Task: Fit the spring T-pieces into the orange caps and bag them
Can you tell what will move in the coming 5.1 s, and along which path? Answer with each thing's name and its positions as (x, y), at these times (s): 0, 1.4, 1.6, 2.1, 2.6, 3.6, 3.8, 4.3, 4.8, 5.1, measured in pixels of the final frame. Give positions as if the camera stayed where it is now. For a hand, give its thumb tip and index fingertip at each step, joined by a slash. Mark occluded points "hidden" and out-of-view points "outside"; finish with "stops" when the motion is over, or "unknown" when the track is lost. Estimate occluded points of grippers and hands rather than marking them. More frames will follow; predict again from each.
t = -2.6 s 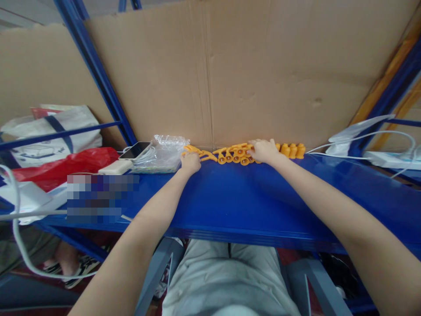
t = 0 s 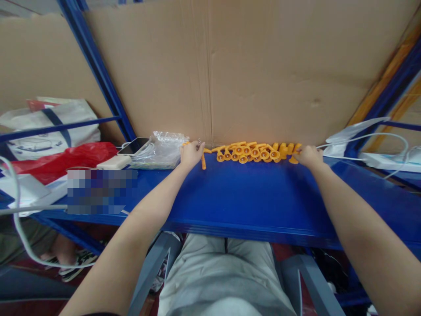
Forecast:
orange spring T-piece: (203, 160) (210, 162) (208, 160) (209, 157) (210, 147) (219, 155) (219, 156) (221, 157) (225, 158) (227, 158)
orange cap: (295, 156) (295, 158) (297, 156) (290, 144) (261, 151) (251, 155) (251, 155) (253, 155) (248, 156) (248, 157)
left hand: (202, 143)/(200, 150) (213, 162)/(208, 165) (211, 161)/(206, 164) (211, 155)/(208, 156) (213, 151)/(215, 150) (217, 158)/(216, 153) (217, 158)/(216, 154) (218, 158)/(218, 155) (225, 161)/(224, 156) (227, 160)/(227, 155)
right hand: (294, 154)/(293, 153) (286, 161)/(293, 160) (290, 160)/(296, 158) (287, 148)/(289, 142) (262, 155)/(259, 149) (252, 158)/(250, 152) (252, 158)/(250, 153) (253, 157)/(251, 153) (249, 160)/(246, 155) (249, 161)/(246, 156)

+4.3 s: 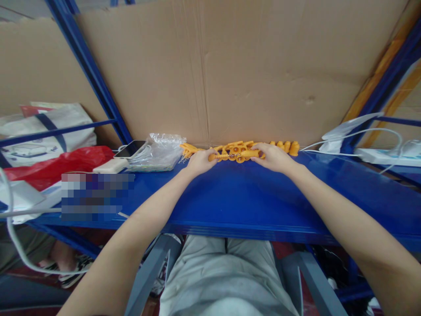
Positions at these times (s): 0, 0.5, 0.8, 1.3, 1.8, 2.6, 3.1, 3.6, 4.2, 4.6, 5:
orange cap: (250, 154) (245, 156) stops
left hand: (215, 159)/(216, 155) (223, 161)/(222, 156) (224, 160)/(224, 155) (225, 161)/(224, 158) (226, 161)/(224, 159) (225, 160)/(224, 156) stops
right hand: (251, 157)/(249, 152) (246, 159)/(243, 154) (246, 160)/(244, 155) (246, 160)/(242, 155) (245, 160)/(241, 155) (243, 159)/(241, 152) (243, 159)/(245, 157) (243, 155)/(245, 156) (245, 145)/(248, 165) (242, 160)/(244, 155) (243, 148)/(248, 161)

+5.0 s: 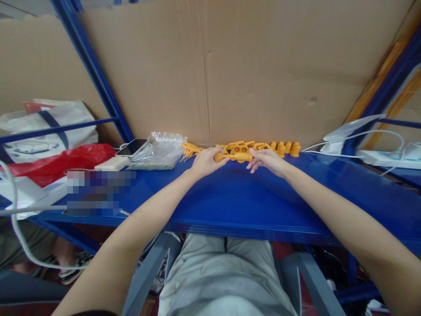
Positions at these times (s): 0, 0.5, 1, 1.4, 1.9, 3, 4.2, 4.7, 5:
orange spring T-piece: (223, 156) (223, 156) (223, 156) (223, 157) (227, 145) stops
orange cap: (243, 155) (242, 155) (242, 155) (242, 156) (249, 145) (238, 146) hidden hidden hidden
orange spring T-piece: hidden hidden hidden hidden hidden (193, 149) (203, 153) (202, 160) (204, 160)
orange cap: hidden hidden hidden hidden (295, 149) (295, 149) (294, 149) (284, 150) (282, 150)
left hand: (227, 159)/(223, 155) (227, 159)/(221, 156) (227, 159)/(222, 156) (227, 159)/(221, 156) (217, 152)/(214, 140) (195, 160)/(198, 157) (194, 149)/(197, 148) (196, 143)/(198, 142) (203, 148)/(203, 150)
right hand: (244, 148)/(249, 161) (242, 155)/(247, 159) (243, 146)/(247, 162) (240, 157)/(239, 155) (246, 149)/(249, 142) (229, 149)/(227, 151) (293, 146)/(291, 141) (282, 150)/(280, 146) (283, 150)/(282, 147)

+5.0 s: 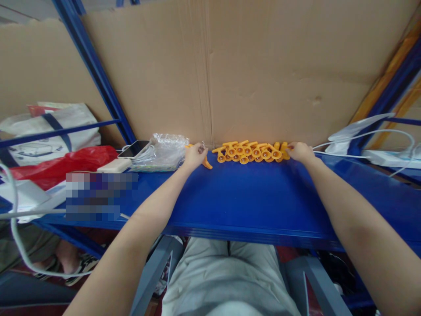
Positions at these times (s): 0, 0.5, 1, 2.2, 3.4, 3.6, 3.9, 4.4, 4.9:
orange spring T-piece: (206, 162) (208, 158) (206, 155) (213, 149) (222, 159) (225, 159) stops
orange cap: (286, 151) (288, 153) (290, 155) (284, 144) (253, 157) (251, 157) stops
left hand: (205, 149)/(205, 151) (211, 160)/(206, 161) (210, 161)/(204, 166) (211, 153)/(211, 147) (219, 162)/(221, 157) (221, 162)/(223, 156) (223, 163)/(225, 158) (224, 165)/(226, 163) (223, 162)/(224, 158)
right hand: (287, 150)/(286, 147) (288, 150)/(288, 150) (290, 152)/(289, 154) (280, 148)/(280, 142) (252, 160)/(250, 155) (250, 160)/(246, 155) (246, 161)/(241, 155) stops

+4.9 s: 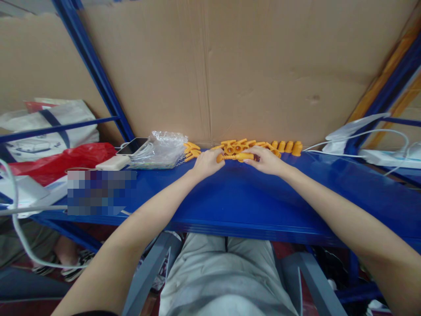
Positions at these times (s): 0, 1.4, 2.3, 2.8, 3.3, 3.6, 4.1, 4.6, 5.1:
right hand: (242, 160)/(237, 154) (246, 150)/(249, 159) (245, 148)/(250, 159) (244, 158)/(247, 156) (243, 156)/(246, 155) (244, 154)/(250, 158) (244, 145)/(249, 158) (246, 143)/(249, 162) (245, 148)/(243, 157)

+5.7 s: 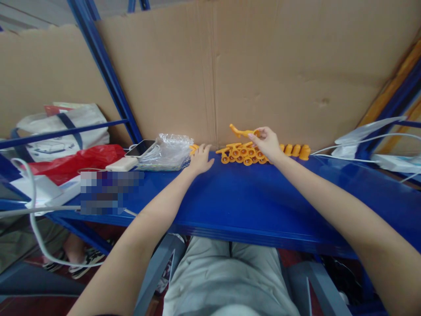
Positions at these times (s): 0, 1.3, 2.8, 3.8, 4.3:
orange spring T-piece: (236, 131) (232, 149) hidden hidden hidden
orange cap: (254, 134) (245, 151) hidden hidden hidden
orange spring T-piece: hidden (203, 154) (220, 157) (207, 160) (208, 160)
left hand: (213, 159)/(211, 145) (210, 160)/(211, 158) (220, 161)/(224, 161) (204, 166)/(210, 161) (203, 165)/(211, 161)
right hand: (245, 133)/(251, 133) (240, 156)/(233, 147) (293, 146)/(290, 139) (285, 142)/(287, 141) (285, 154)/(289, 150)

